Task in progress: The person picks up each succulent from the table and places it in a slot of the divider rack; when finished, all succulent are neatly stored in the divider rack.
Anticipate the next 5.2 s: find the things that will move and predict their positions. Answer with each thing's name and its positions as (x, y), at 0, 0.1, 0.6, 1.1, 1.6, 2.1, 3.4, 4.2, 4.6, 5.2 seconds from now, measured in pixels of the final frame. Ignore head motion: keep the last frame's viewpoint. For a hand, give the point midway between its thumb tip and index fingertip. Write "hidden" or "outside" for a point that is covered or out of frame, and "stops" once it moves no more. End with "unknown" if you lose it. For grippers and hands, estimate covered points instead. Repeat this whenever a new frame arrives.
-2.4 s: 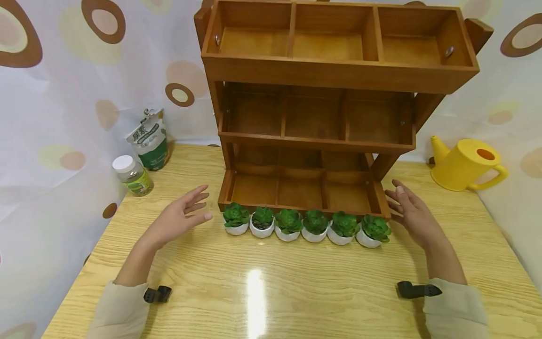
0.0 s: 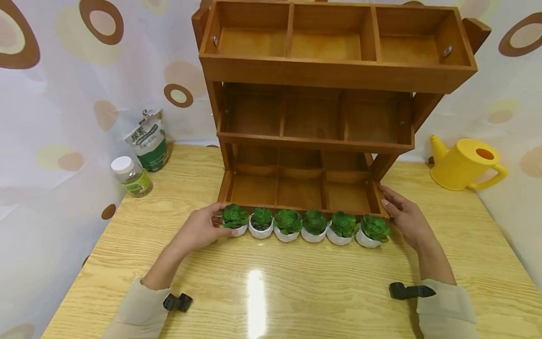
succulent in white pot: (235, 220) (236, 221) (229, 213) (227, 196) (239, 186) (252, 181) (257, 185) stops
left hand: (243, 218) (242, 218) (234, 209) (232, 195) (244, 184) (256, 180) (262, 181) (247, 204) (252, 214) (261, 215)

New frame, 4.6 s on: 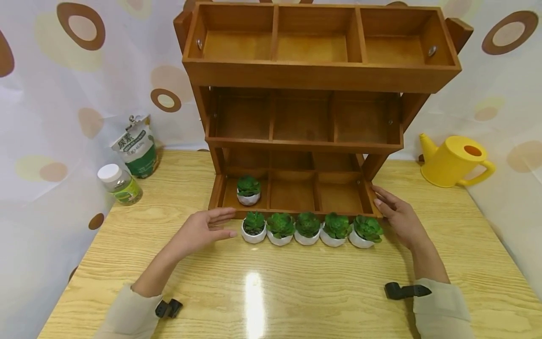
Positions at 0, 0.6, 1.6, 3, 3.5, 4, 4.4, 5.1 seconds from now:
spiky succulent in white pot: (254, 227) (254, 227) (254, 231) (253, 209) (262, 202) (269, 193) (280, 190) (297, 183)
left hand: (245, 218) (253, 220) (260, 226) (259, 206) (266, 201) (273, 192) (283, 188) (301, 181)

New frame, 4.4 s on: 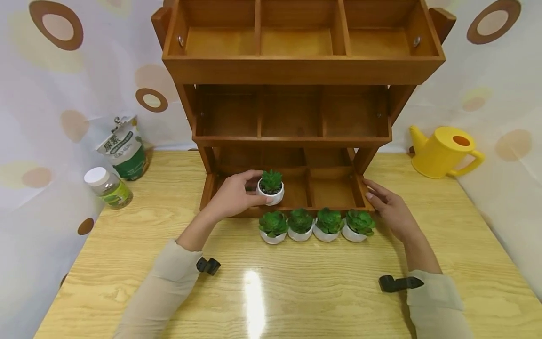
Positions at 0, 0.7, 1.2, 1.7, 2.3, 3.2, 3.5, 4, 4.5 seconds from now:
spiky succulent in white pot: (271, 187) (289, 180) (294, 185) stops
left hand: (275, 186) (293, 178) (298, 183) (298, 187) (299, 185) (297, 184) (285, 178) (264, 182) (252, 197)

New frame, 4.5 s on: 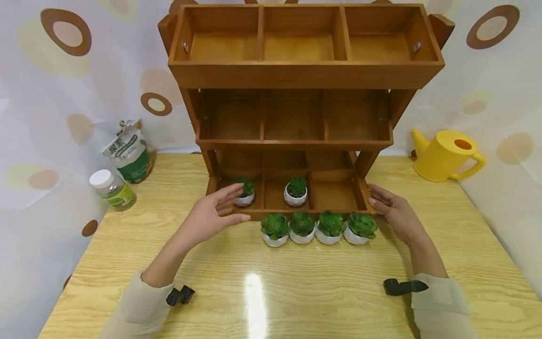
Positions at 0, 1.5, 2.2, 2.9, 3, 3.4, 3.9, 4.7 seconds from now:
succulent in white pot: (275, 230) (275, 230) (275, 230) (276, 234) (275, 232) (284, 214) (308, 195) (338, 181)
left hand: (254, 199) (274, 226) (283, 225) (285, 230) (284, 228) (292, 211) (316, 194) (342, 179)

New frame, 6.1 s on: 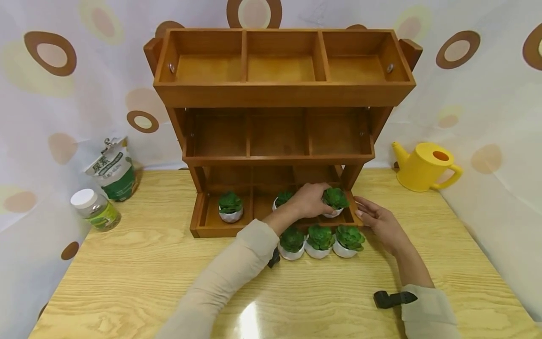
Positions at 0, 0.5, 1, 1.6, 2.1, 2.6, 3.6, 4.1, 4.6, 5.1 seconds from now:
left hand: (338, 197) (336, 198) (335, 197) (332, 188) (304, 193) (286, 212) (281, 236) (295, 240) (304, 247) (304, 248)

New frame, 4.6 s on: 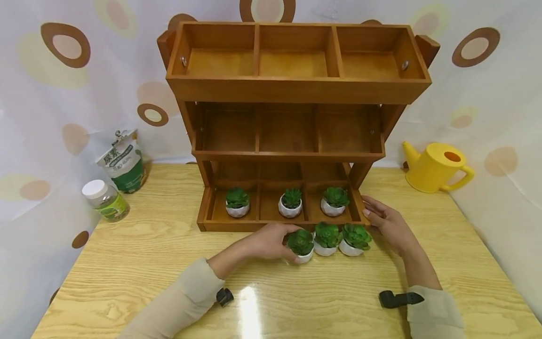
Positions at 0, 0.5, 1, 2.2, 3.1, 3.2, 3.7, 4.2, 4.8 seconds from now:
dark succulent in white pot: (300, 246) (300, 247) (286, 225) (230, 147) (226, 125) (227, 127) (229, 134) stops
left hand: (310, 244) (310, 245) (295, 222) (241, 151) (237, 129) (238, 129) (239, 135) (239, 133) (240, 150)

